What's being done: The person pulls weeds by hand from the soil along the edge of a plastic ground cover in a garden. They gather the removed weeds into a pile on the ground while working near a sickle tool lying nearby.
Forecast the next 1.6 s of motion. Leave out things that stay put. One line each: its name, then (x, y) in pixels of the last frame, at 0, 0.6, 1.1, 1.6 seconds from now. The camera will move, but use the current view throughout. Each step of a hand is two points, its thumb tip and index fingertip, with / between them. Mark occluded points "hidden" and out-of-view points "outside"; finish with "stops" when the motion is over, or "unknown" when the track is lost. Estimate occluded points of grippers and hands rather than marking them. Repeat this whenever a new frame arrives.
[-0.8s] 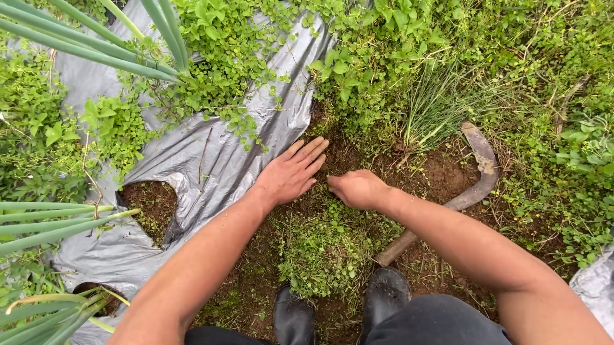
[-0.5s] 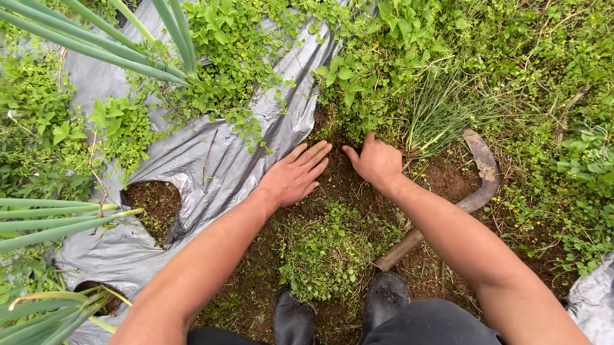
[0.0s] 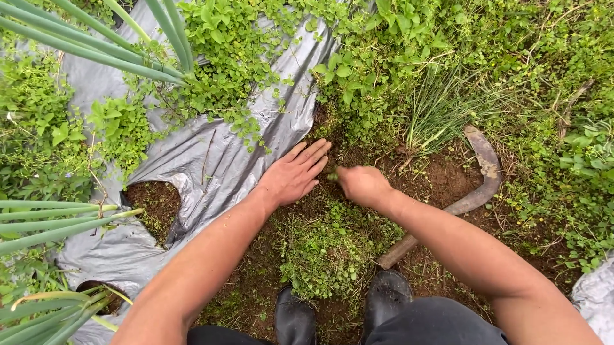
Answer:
small green weed tuft: (333, 175) (334, 175) (345, 135) (343, 137)
left hand: (320, 181)/(329, 157) (320, 181)/(331, 156) (324, 176)/(332, 151) (327, 162)/(335, 130)
right hand: (340, 178)/(339, 177) (344, 178)/(337, 174) (339, 148)/(351, 139) (345, 144)/(340, 139)

